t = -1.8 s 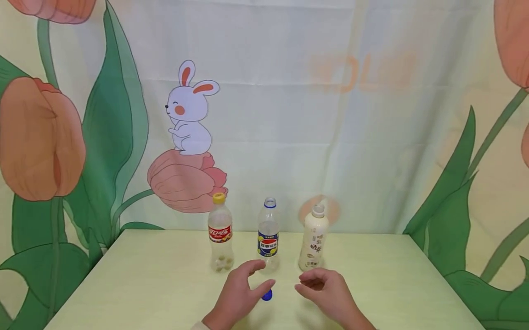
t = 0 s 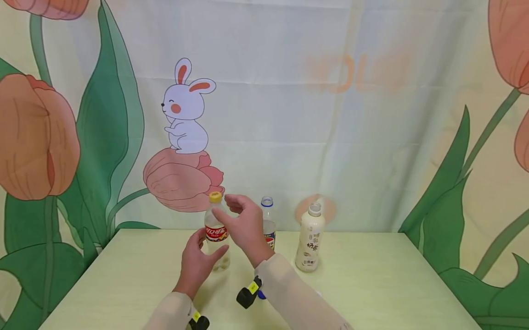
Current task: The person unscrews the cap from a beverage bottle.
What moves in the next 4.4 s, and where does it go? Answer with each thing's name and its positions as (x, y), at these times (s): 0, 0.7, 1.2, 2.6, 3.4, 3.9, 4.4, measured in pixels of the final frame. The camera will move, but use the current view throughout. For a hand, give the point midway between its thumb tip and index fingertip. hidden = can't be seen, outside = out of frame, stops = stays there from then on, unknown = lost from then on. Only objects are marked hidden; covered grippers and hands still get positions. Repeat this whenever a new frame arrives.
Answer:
clear Coca-Cola bottle with red label: (217, 235) (216, 234) (217, 234) (218, 233) (227, 247) (249, 264) (264, 274)
yellow bottle cap: (215, 196) (215, 194) (216, 195) (216, 194) (221, 200) (248, 211) (262, 222)
left hand: (217, 227) (217, 227) (219, 229) (221, 232) (233, 241) (254, 256) (268, 266)
right hand: (219, 198) (213, 188) (211, 190) (212, 190) (216, 199) (239, 209) (251, 217)

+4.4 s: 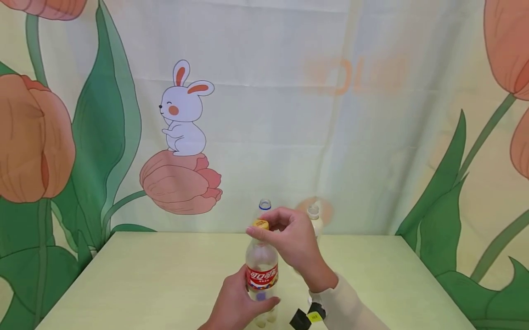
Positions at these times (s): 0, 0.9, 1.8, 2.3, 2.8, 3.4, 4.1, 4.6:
clear Coca-Cola bottle with red label: (262, 278) (267, 275) (268, 279) (270, 284) (270, 279) (273, 274) (274, 282) (273, 275)
yellow bottle cap: (260, 225) (270, 224) (271, 226) (275, 233) (274, 228) (280, 223) (279, 232) (278, 226)
left hand: (266, 269) (269, 267) (273, 273) (273, 281) (273, 273) (271, 270) (272, 275) (271, 270)
right hand: (249, 220) (256, 220) (258, 222) (261, 228) (265, 224) stops

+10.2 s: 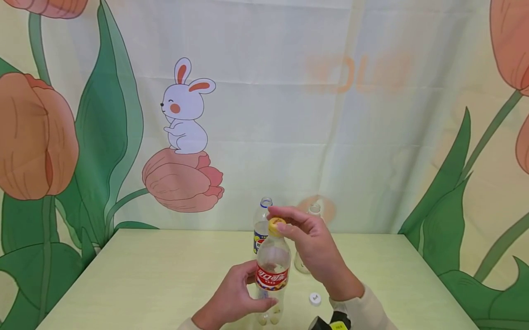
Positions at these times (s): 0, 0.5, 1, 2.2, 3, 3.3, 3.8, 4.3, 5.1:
clear Coca-Cola bottle with red label: (273, 276) (273, 276) (272, 275) (272, 276) (270, 277) (268, 275) (255, 265) (234, 245) (226, 230)
yellow bottle cap: (277, 225) (278, 224) (276, 224) (276, 225) (274, 225) (273, 225) (274, 220) (253, 249) (219, 284)
left hand: (271, 270) (271, 270) (270, 270) (270, 271) (268, 271) (266, 272) (255, 262) (236, 241) (227, 227)
right hand: (266, 213) (267, 219) (265, 215) (263, 216) (264, 221) (263, 219) (265, 215) (246, 241) (217, 273)

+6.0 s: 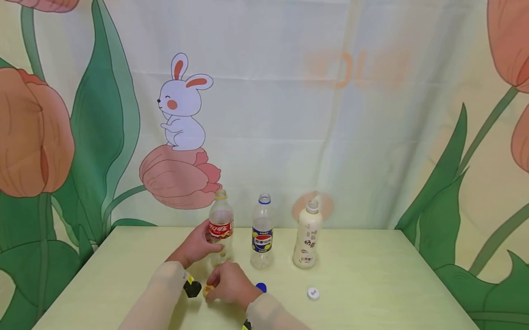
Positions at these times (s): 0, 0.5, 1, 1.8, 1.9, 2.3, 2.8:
left hand: (223, 224) (221, 225) (222, 227) (222, 228) (222, 228) (222, 229) (207, 230)
right hand: (208, 279) (209, 279) (209, 279) (210, 280) (209, 280) (209, 280) (218, 261)

